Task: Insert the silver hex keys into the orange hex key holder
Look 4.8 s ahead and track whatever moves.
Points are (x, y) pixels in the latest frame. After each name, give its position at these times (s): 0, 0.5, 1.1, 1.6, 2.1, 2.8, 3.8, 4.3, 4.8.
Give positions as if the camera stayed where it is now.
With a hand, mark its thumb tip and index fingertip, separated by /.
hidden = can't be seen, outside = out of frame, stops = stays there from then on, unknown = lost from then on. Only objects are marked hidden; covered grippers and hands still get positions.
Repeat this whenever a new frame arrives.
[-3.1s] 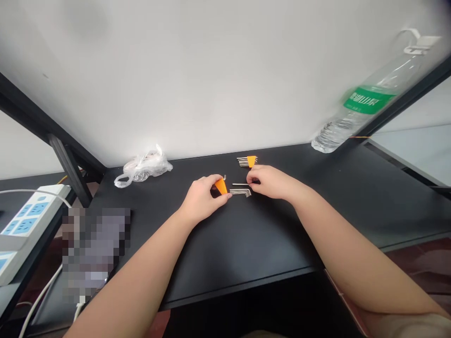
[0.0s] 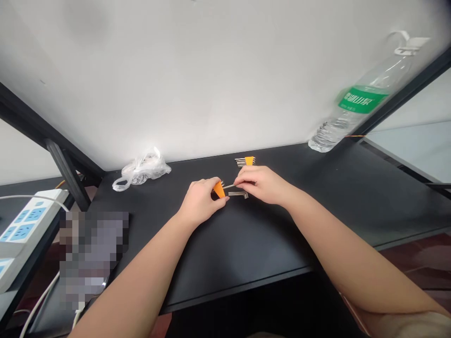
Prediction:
silver hex key: hidden (237, 191) (235, 187) (232, 186) (231, 187) (228, 187) hidden hidden hidden
right hand: (241, 184)/(236, 189) (245, 189)/(244, 192) (248, 190)/(247, 190) (243, 186)/(243, 192) (241, 185)/(238, 192) (235, 192)/(231, 191) (248, 196)/(244, 196) (242, 187)/(238, 192) (229, 190)/(226, 191)

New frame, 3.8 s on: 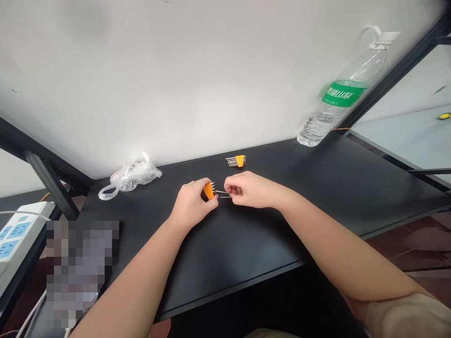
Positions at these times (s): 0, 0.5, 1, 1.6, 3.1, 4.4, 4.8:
orange hex key holder: (209, 191) (209, 191) (208, 189) (202, 186) (208, 190) (201, 183) (203, 184)
silver hex key: hidden hidden hidden hidden (221, 192) (208, 185) hidden
left hand: (215, 197)/(213, 187) (217, 199)/(213, 188) (216, 196)/(213, 189) (212, 191)/(208, 182) (218, 197)/(212, 185) (213, 187)/(205, 176) (213, 190)/(207, 179)
right hand: (237, 197)/(234, 197) (231, 188)/(227, 194) (218, 192)/(216, 193) (232, 192)/(227, 193) (237, 195)/(235, 197) (214, 203)/(204, 180) (237, 199)/(238, 200)

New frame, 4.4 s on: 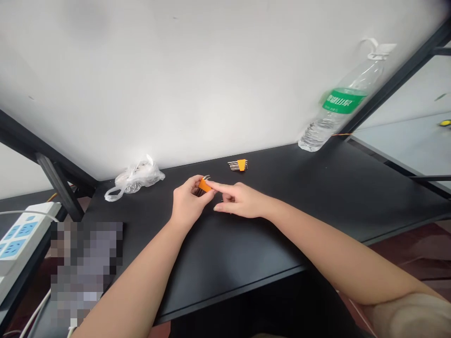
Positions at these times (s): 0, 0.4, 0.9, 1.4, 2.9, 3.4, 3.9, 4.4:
orange hex key holder: (205, 186) (207, 187) (210, 190) (213, 191) (203, 183) (205, 177) stops
orange hex key holder: (242, 164) (242, 164) (242, 164) (242, 164) (226, 187) (221, 191) (219, 199) (216, 193)
bunch of large silver hex keys: hidden hidden hidden hidden hidden hidden (225, 196) (224, 187)
left hand: (216, 190)/(208, 179) (217, 193)/(210, 182) (220, 197)/(213, 184) (221, 200)/(216, 186) (205, 191)/(200, 189) (214, 202)/(220, 186) (224, 210)/(222, 193) (223, 203)/(218, 197)
right hand: (218, 205)/(208, 183) (240, 202)/(241, 203) (238, 199)/(235, 201) (234, 195)/(231, 201) (230, 194)/(222, 181) (234, 194)/(224, 189) (231, 203)/(221, 194) (224, 195)/(218, 186)

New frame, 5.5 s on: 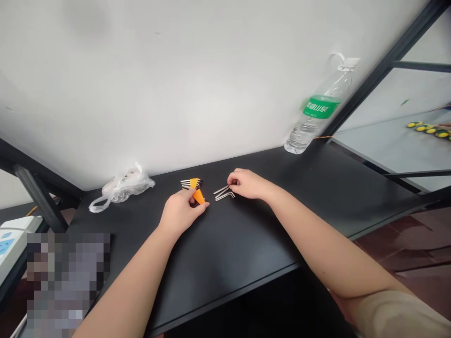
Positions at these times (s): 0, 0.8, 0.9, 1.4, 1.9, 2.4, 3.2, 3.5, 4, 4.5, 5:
bunch of small silver hex keys: hidden (212, 203) (213, 204) (220, 192) (226, 199) (225, 198) (224, 196) (224, 196) (224, 196) (224, 196) hidden
silver hex key: hidden hidden hidden hidden hidden hidden (223, 190) (229, 186) (215, 190) (214, 190) (212, 188)
left hand: (207, 203)/(197, 205) (213, 208)/(205, 206) (214, 209)/(205, 208) (205, 204)/(195, 207) (206, 205)/(196, 206) (206, 205)/(196, 205) (207, 205)/(205, 190) (209, 206)/(205, 195) (210, 208)/(205, 199) (211, 211)/(207, 200) (214, 209)/(209, 198)
right hand: (232, 188)/(230, 188) (213, 210)/(213, 211) (214, 209)/(215, 211) (223, 193)/(228, 196) (232, 197)/(242, 200) (234, 196)/(226, 192) (237, 187)/(234, 186) (240, 188)/(239, 185) (228, 188)/(221, 191) (229, 187)/(221, 192) (228, 191)/(217, 184)

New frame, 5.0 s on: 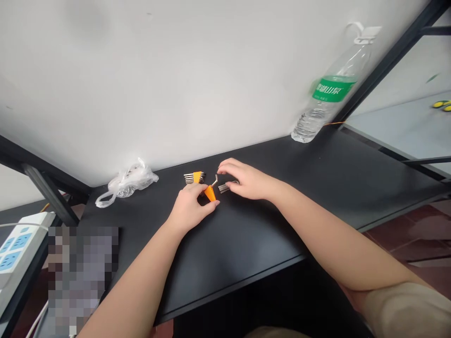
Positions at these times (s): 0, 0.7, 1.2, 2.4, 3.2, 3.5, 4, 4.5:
silver hex key: hidden (231, 185) (218, 183) (216, 183) hidden hidden hidden hidden
silver hex key: hidden hidden (229, 187) (229, 187) (229, 187) (232, 188) (218, 184) (217, 188)
left hand: (217, 202)/(212, 192) (216, 199)/(210, 186) (214, 198)/(209, 186) (218, 200)/(214, 191) (213, 195)/(214, 174) (213, 194)/(216, 180) (214, 196)/(213, 181) (216, 200)/(212, 183)
right hand: (231, 184)/(219, 177) (241, 188)/(241, 186) (231, 179)/(228, 182) (222, 183)/(210, 183) (242, 189)/(243, 190) (244, 192)/(244, 192) (235, 188)/(231, 188) (232, 188)/(225, 193)

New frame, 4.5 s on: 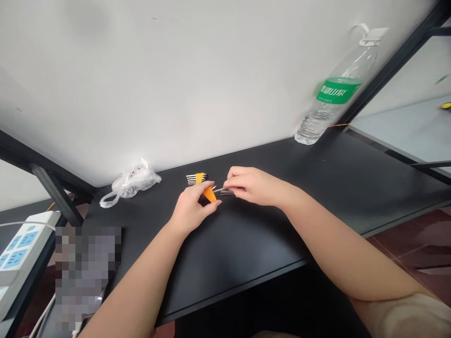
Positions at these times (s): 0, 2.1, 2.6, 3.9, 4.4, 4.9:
silver hex key: hidden hidden hidden (230, 188) (217, 189) (217, 189)
right hand: (234, 189)/(227, 194) (212, 207)/(195, 205) (221, 189)/(209, 179) (244, 195)/(241, 194) (228, 187)/(217, 191) (228, 188)/(218, 194)

